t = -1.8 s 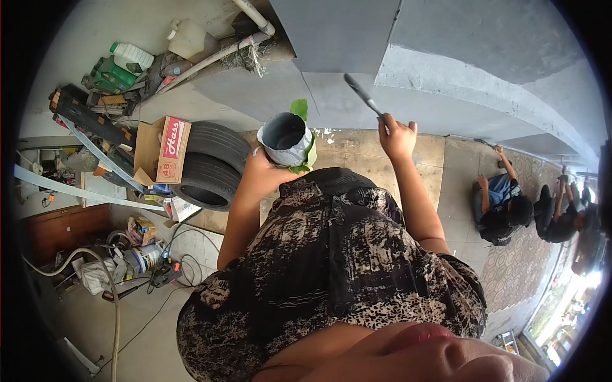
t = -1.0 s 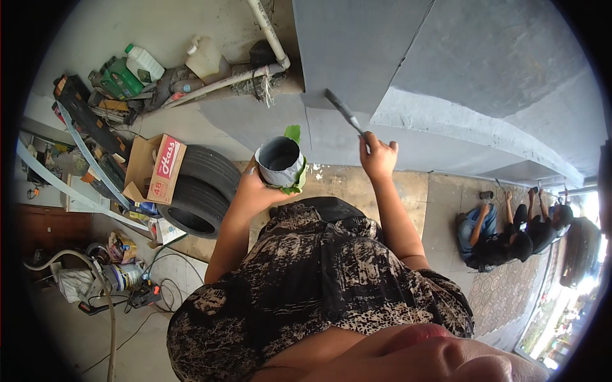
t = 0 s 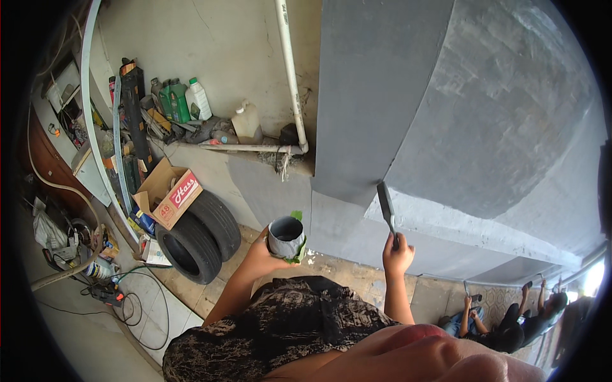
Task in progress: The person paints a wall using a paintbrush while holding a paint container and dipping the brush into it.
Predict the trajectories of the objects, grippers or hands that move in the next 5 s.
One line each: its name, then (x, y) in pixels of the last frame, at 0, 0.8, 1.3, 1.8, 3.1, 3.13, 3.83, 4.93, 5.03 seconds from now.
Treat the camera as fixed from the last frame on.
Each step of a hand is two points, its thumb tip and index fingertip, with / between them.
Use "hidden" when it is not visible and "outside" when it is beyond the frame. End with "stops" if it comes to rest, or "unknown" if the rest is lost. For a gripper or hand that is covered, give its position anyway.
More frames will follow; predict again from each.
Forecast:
gray paint cup with green leaf wrap: (287, 237) (234, 244) (236, 249) (225, 262) (275, 254) (277, 252) (282, 228) (293, 241) (294, 243)
gray paintbrush: (388, 212) (397, 234) (357, 251) (325, 209) (325, 218) (325, 214) (361, 227) (368, 232) (357, 230)
left hand: (296, 266)/(285, 226) (244, 270)/(232, 232) (245, 273)/(239, 241) (237, 285)/(229, 259) (295, 277)/(288, 259) (296, 276)/(290, 259) (290, 254)/(287, 224) (302, 268)/(298, 231) (302, 270)/(297, 234)
right hand: (392, 236)/(395, 239) (397, 252)/(399, 257) (358, 269)/(362, 273) (333, 228)/(338, 228) (333, 238)/(337, 237) (335, 236)/(339, 235) (357, 246)/(360, 247) (372, 253)/(374, 255) (365, 251)/(367, 252)

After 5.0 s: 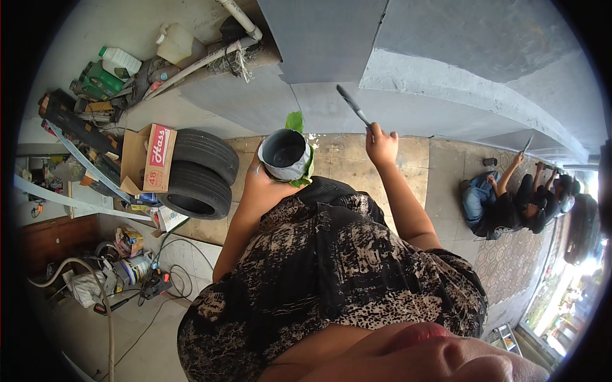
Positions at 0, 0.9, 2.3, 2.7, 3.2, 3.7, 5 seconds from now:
gray paint cup with green leaf wrap: (285, 155) (267, 157) (226, 148) (231, 149) (234, 145) (242, 140) (265, 173)
gray paintbrush: (355, 107) (373, 107) (324, 99) (311, 110) (323, 110) (330, 112) (356, 95)
left hand: (307, 183)/(285, 142) (289, 185)/(266, 145) (244, 174)/(226, 138) (249, 174)/(231, 138) (251, 170)/(232, 135) (262, 166)/(242, 131) (293, 200)/(265, 166)
right hand: (370, 129)/(374, 129) (380, 131)/(384, 132) (333, 121)/(337, 122) (325, 130)/(329, 130) (338, 130)/(342, 131) (344, 132)/(347, 131) (367, 115)/(369, 116)

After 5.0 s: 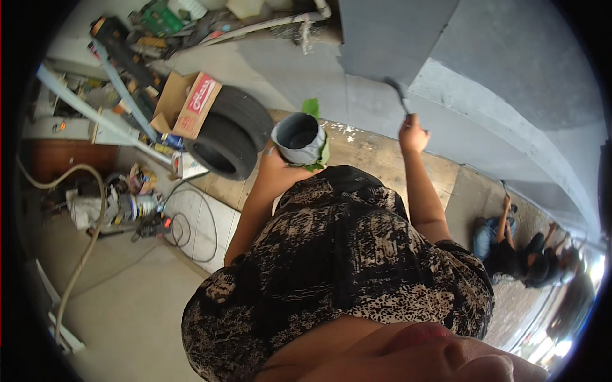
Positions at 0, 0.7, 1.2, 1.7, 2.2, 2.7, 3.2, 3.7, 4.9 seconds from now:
gray paint cup with green leaf wrap: (299, 138) (327, 163) (318, 169) (317, 169) (324, 164) (335, 159) (320, 141) (298, 117) (268, 110)
gray paintbrush: (402, 97) (410, 112) (416, 106) (418, 103) (398, 97) (380, 99) (380, 105) (371, 107) (364, 100)
left hand: (318, 171)/(301, 133) (346, 195)/(330, 150) (336, 199)/(320, 156) (334, 199)/(316, 155) (338, 198)/(322, 150) (347, 193)/(334, 143) (329, 173)/(319, 127) (302, 146)/(298, 100) (277, 139)/(268, 98)
right hand: (407, 119)/(409, 120) (412, 131)/(416, 134) (419, 128)/(422, 131) (421, 124)/(425, 126) (405, 117)/(409, 119) (393, 119)/(396, 119) (390, 126)/(393, 126) (379, 128)/(383, 129) (363, 121)/(367, 123)

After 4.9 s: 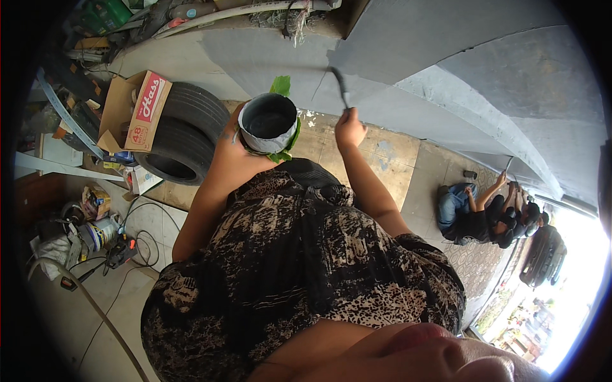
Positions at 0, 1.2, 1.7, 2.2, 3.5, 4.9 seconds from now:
gray paint cup with green leaf wrap: (269, 124) (270, 127) (275, 129) (268, 138) (281, 142) (307, 143)
gray paintbrush: (343, 92) (335, 96) (332, 89) (346, 89) (361, 102) (378, 94)
left hand: (284, 159)/(267, 109) (288, 161)/(269, 112) (295, 163)/(274, 114) (293, 170)/(270, 126) (308, 172)/(284, 129) (333, 175)/(320, 147)
right hand: (343, 113)/(346, 116) (344, 116)/(348, 117) (341, 112)/(345, 113) (347, 109)/(351, 110) (365, 124)/(369, 124) (379, 114)/(382, 116)

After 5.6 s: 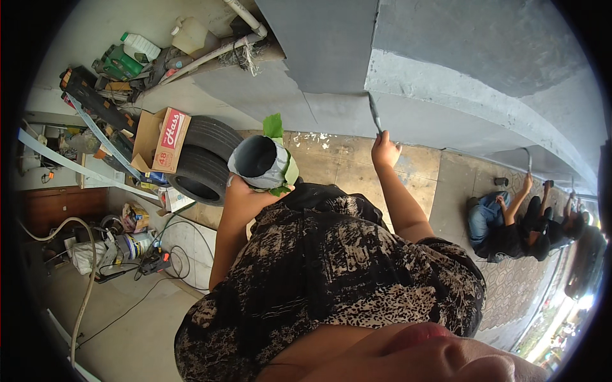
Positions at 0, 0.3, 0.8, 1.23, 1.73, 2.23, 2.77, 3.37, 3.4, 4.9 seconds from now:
gray paint cup with green leaf wrap: (260, 163) (256, 155) (220, 147) (205, 146) (215, 146) (203, 158) (201, 165) (200, 164) (201, 164) (230, 179)
gray paintbrush: (375, 115) (352, 113) (338, 115) (354, 109) (354, 110) (329, 110) (322, 114) (336, 110) (340, 110) (331, 109)
left hand: (290, 189)/(273, 162) (281, 181)/(268, 155) (239, 171)/(224, 141) (224, 168)/(211, 140) (233, 171)/(220, 140) (225, 180)/(214, 158) (221, 185)/(206, 160) (220, 185)/(205, 158) (220, 185)/(206, 158) (260, 201)/(244, 176)
right hand: (378, 135)/(382, 136) (363, 131)/(367, 132) (349, 134)/(353, 134) (360, 130)/(365, 130) (356, 128)/(361, 129) (334, 128)/(338, 129) (333, 130)/(339, 130) (340, 125)/(345, 126) stops

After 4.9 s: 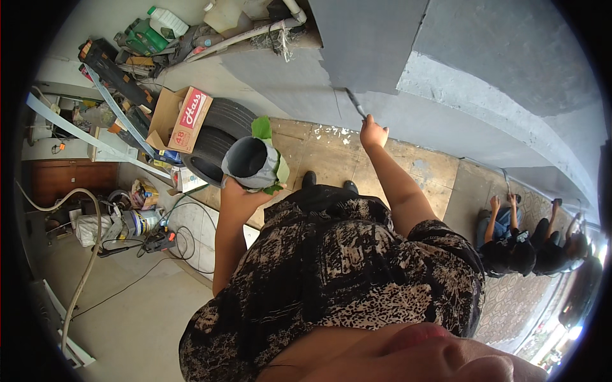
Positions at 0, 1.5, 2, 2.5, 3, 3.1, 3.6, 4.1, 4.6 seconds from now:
gray paint cup with green leaf wrap: (252, 163) (289, 155) (284, 160) (288, 157) (288, 154) (286, 154) (289, 147) (267, 127) (246, 120)
gray paintbrush: (357, 104) (374, 110) (380, 109) (385, 108) (392, 109) (401, 112) (398, 114) (348, 108) (342, 113)
left hand: (282, 189)/(267, 162) (313, 185)/(297, 150) (311, 191)/(295, 155) (313, 190)/(297, 153) (315, 186)/(298, 150) (314, 186)/(297, 149) (312, 182)/(298, 141) (284, 158)/(273, 121) (257, 146)/(250, 109)
right hand: (365, 122)/(368, 122) (380, 128)/(384, 130) (385, 127)/(389, 128) (389, 128)/(393, 129) (392, 128)/(396, 130) (397, 131)/(401, 133) (396, 133)/(400, 135) (358, 123)/(363, 123) (350, 131)/(355, 132)

